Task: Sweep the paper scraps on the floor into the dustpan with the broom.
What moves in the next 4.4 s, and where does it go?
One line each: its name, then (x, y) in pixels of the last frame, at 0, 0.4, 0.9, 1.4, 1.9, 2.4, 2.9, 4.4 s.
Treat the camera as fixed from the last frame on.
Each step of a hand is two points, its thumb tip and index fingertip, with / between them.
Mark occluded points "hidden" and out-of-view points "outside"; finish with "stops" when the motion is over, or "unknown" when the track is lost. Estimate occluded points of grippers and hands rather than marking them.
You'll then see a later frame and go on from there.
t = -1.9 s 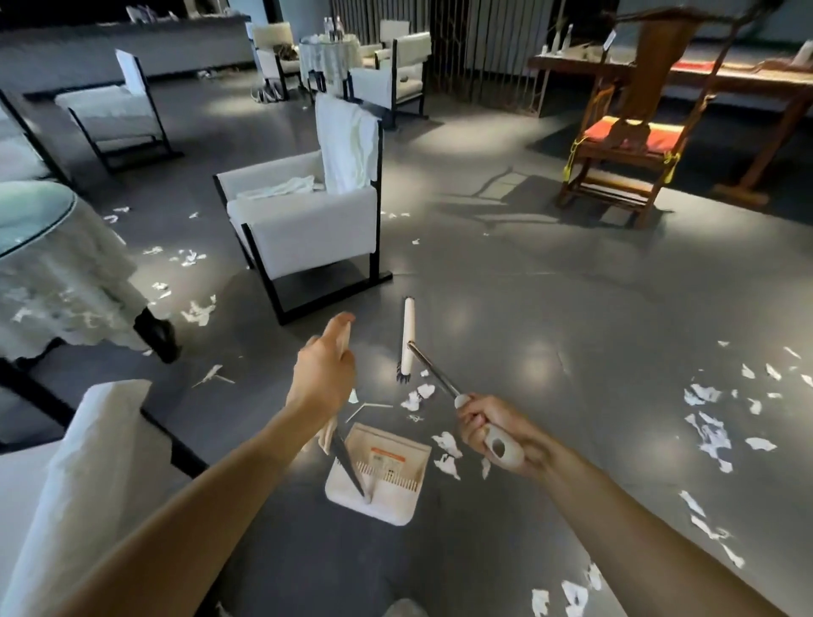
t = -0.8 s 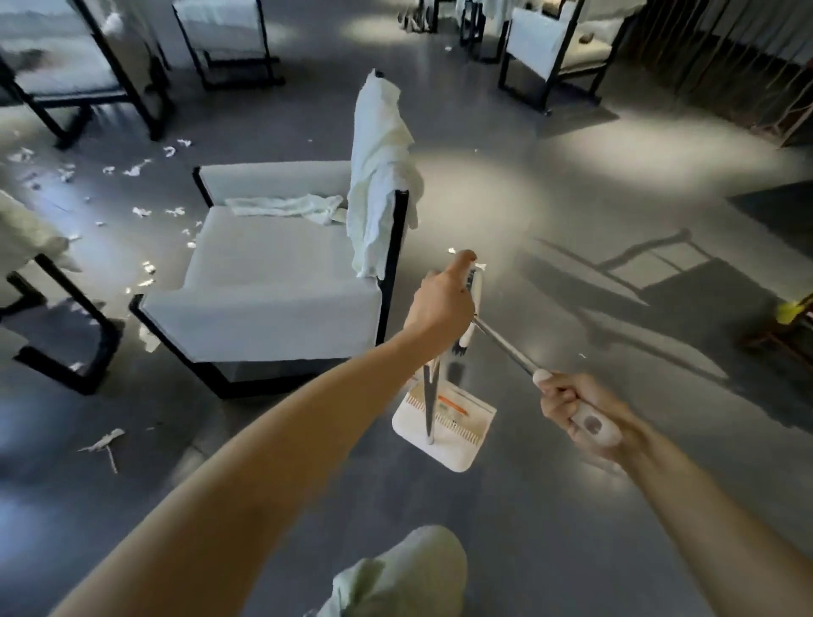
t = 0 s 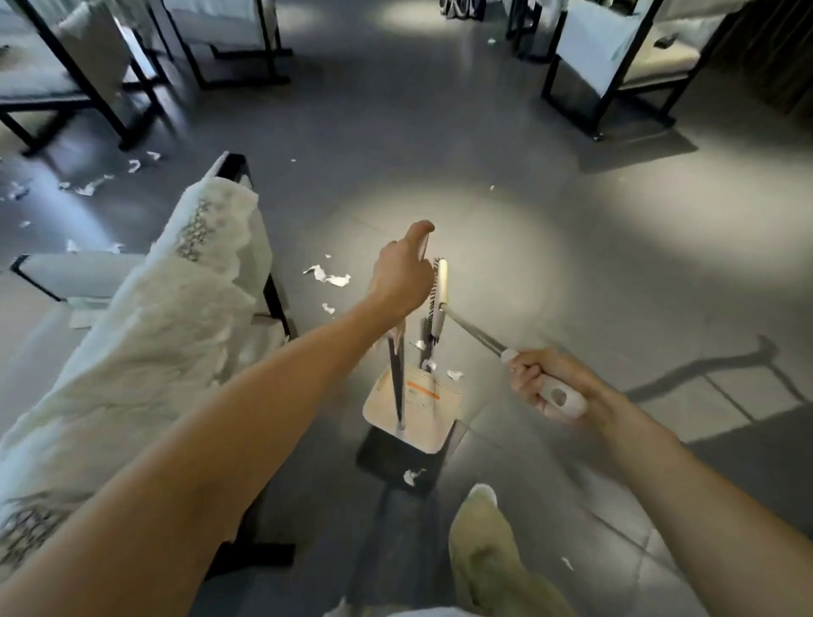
broom with white grip: (470, 329) (521, 171) (537, 93) (536, 74) (506, 67) (440, 31) (352, 11) (226, 23)
beige long-handled dustpan: (412, 407) (489, 218) (510, 117) (508, 83) (499, 73) (434, 55) (352, 42) (247, 44)
left hand: (413, 261)/(430, 223) (470, 136)/(474, 116) (494, 80)/(498, 67) (490, 67)/(492, 60) (482, 56)/(483, 49) (415, 40)/(411, 35) (329, 31)/(324, 25) (222, 42)/(212, 39)
right hand: (505, 369)/(514, 362) (547, 194)/(549, 187) (554, 112)/(556, 103) (551, 85)/(546, 84) (523, 74)/(519, 75) (461, 27)/(452, 38) (369, 21)/(366, 13) (243, 12)/(240, 27)

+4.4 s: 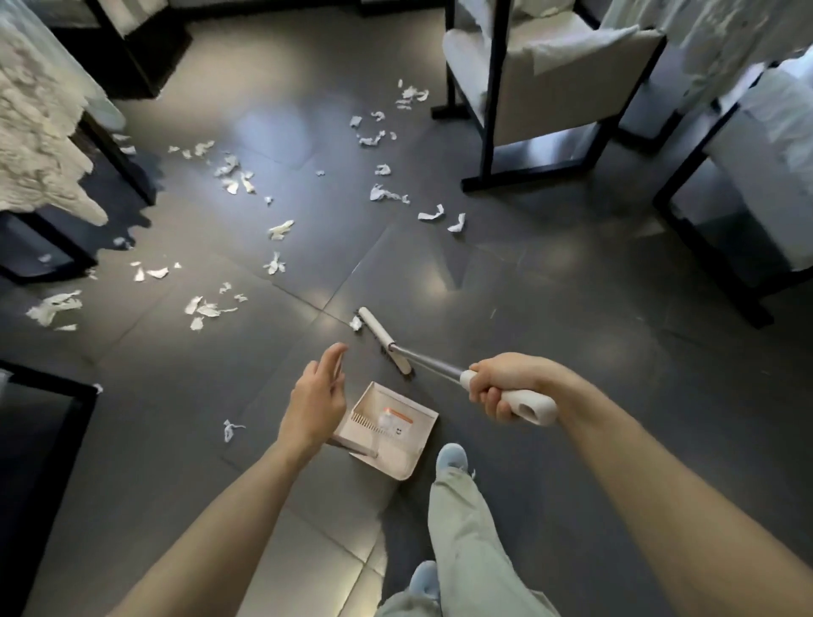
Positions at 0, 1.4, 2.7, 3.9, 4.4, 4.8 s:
broom with white grip: (419, 360) (415, 108) (425, 73) (392, 82) (387, 60) (389, 42)
beige long-handled dustpan: (385, 430) (370, 171) (400, 88) (366, 87) (362, 82) (353, 59)
left hand: (339, 378)/(343, 349) (311, 141)/(318, 116) (380, 62)/(384, 47) (331, 55)/(333, 44) (327, 52)/(329, 37) (318, 39)/(318, 27)
right hand: (475, 395)/(460, 382) (437, 130)/(427, 130) (457, 89)/(447, 92) (434, 86)/(429, 102) (422, 70)/(413, 81) (413, 58)/(408, 64)

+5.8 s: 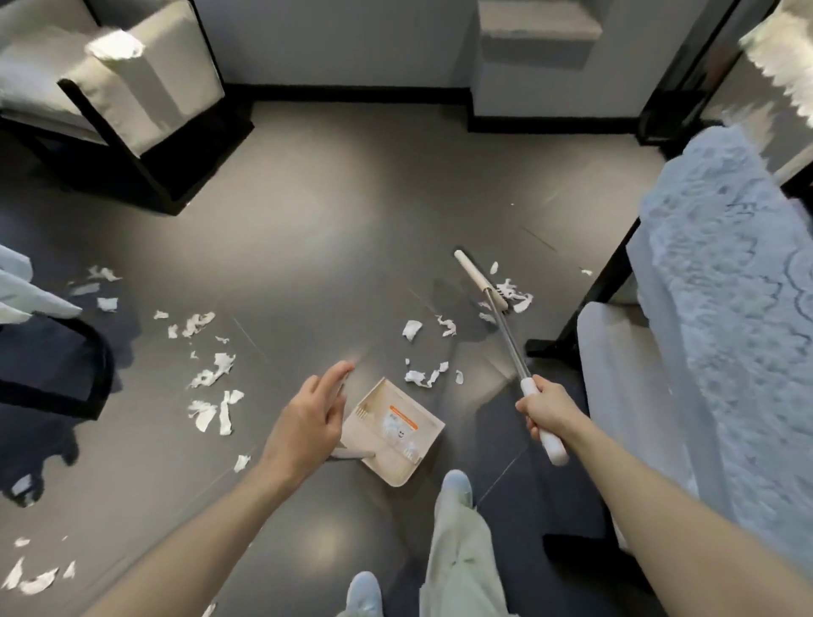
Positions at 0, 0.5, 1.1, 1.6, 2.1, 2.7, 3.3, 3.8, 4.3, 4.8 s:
broom with white grip: (506, 331) (534, 281) (464, 343) (421, 323) (336, 390) (310, 412) (480, 212) (505, 206) (438, 191) (555, 146)
beige long-handled dustpan: (393, 433) (422, 342) (424, 356) (379, 387) (289, 495) (278, 452) (391, 256) (419, 213) (407, 196) (488, 139)
white paper scraps: (509, 296) (500, 298) (399, 376) (362, 386) hidden hidden hidden hidden hidden hidden
left hand: (339, 398)/(352, 366) (364, 324)/(374, 297) (386, 295)/(393, 273) (326, 356)/(329, 330) (205, 487)/(199, 452) (214, 421)/(214, 392) (344, 230)/(354, 206) (388, 173)/(398, 155) (401, 147)/(414, 135) (471, 109)/(484, 98)
right hand: (528, 408)/(529, 398) (566, 323)/(558, 320) (516, 390)/(493, 378) (474, 364)/(452, 349) (395, 428)/(392, 432) (392, 454)/(365, 442) (509, 257)/(501, 252) (521, 235)/(516, 237) (475, 211)/(468, 213) (551, 177)/(549, 180)

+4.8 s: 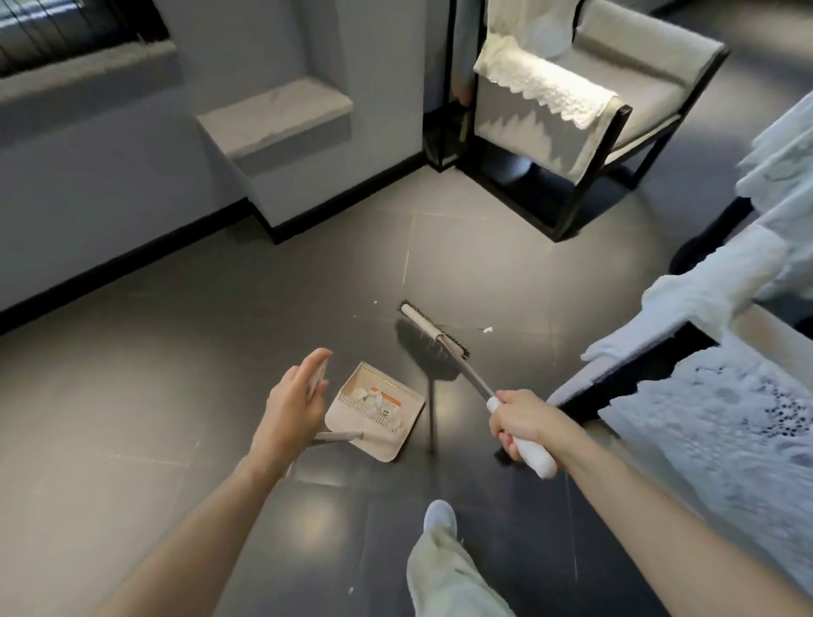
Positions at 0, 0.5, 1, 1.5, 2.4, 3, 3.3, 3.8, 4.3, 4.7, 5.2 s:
broom with white grip: (462, 364) (496, 294) (395, 258) (355, 223) (278, 260) (211, 498) outside outside outside outside outside
beige long-handled dustpan: (375, 411) (402, 316) (375, 283) (311, 263) (277, 292) outside outside outside outside outside outside
left hand: (320, 382)/(329, 354) (380, 257)/(389, 238) (366, 232)/(375, 214) (280, 235)/(282, 217) (208, 316)/(193, 290) outside outside outside outside unknown
right hand: (497, 428)/(483, 411) (518, 336)/(510, 340) (440, 296)/(423, 276) (394, 254)/(384, 256) (338, 257)/(323, 271) (309, 472)/(281, 472) (363, 596)/(352, 607) outside outside outside outside

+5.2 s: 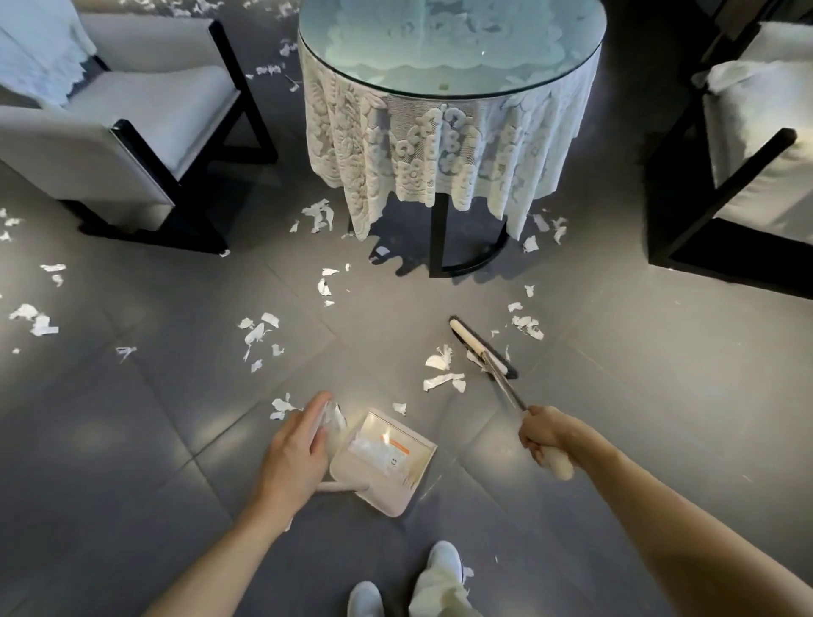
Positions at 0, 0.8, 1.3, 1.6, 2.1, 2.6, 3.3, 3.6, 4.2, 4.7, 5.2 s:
broom with white grip: (500, 378) (396, 564) outside outside outside (434, 615) (391, 540) (507, 431) (622, 291) (606, 317) (584, 390)
beige long-handled dustpan: (382, 463) (335, 512) outside outside outside (307, 609) (346, 519) (414, 449) (522, 345) (523, 340) (500, 369)
white paper scraps: (451, 370) (331, 501) outside outside hidden hidden hidden hidden hidden hidden hidden
white paper scraps: (526, 324) (526, 324) (526, 324) (526, 324) (526, 324) (526, 324) (526, 324) (526, 324) (526, 324) (572, 282) (509, 354)
left hand: (321, 430)/(328, 398) (321, 446)/(343, 421) (346, 586)/(381, 572) outside outside (302, 516)/(332, 490) (339, 443)/(363, 416) (398, 381)/(418, 357) (478, 300)/(492, 279) (487, 295)/(496, 273) (485, 292)/(492, 269)
right hand: (534, 441)/(523, 428) outside outside outside outside outside outside (500, 536)/(494, 519) (635, 342)/(633, 340) (634, 378)/(624, 365) (695, 459)/(656, 443)

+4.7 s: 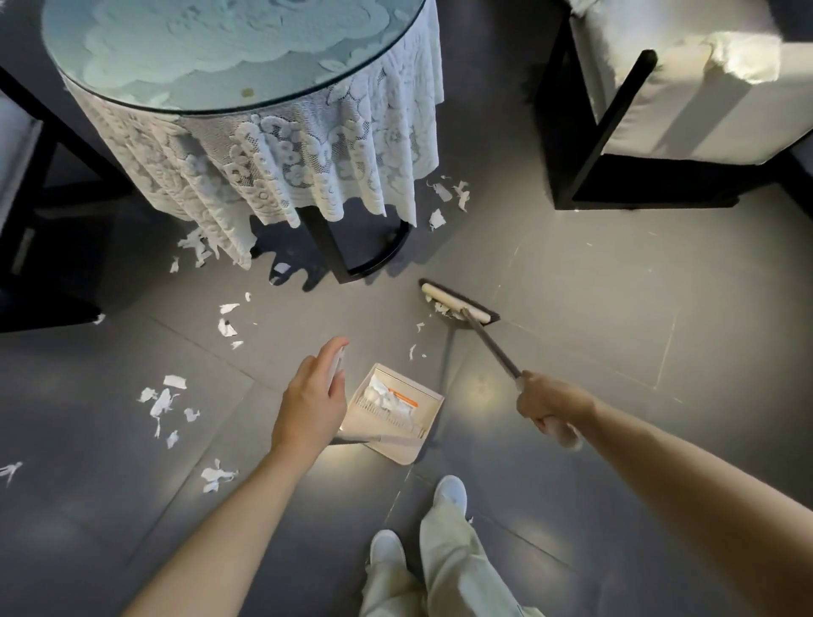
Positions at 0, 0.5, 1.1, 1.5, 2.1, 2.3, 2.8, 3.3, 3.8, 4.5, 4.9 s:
broom with white grip: (488, 341) (467, 458) (437, 396) (375, 469) outside outside outside outside outside outside outside
beige long-handled dustpan: (391, 413) (372, 457) (338, 479) (324, 503) outside outside outside outside outside outside outside
white paper scraps: (445, 309) (391, 394) (363, 405) hidden hidden hidden hidden hidden hidden hidden hidden
white paper scrap: (217, 476) (217, 476) (217, 476) (217, 476) (217, 476) (217, 476) (217, 476) outside outside hidden hidden
left hand: (338, 370)/(344, 339) (332, 371)/(336, 338) (267, 442)/(272, 405) (242, 453)/(240, 414) outside outside outside outside outside outside outside
right hand: (527, 406)/(515, 394) (585, 530)/(551, 500) (509, 441)/(504, 439) (448, 515)/(441, 514) outside outside outside outside outside outside outside

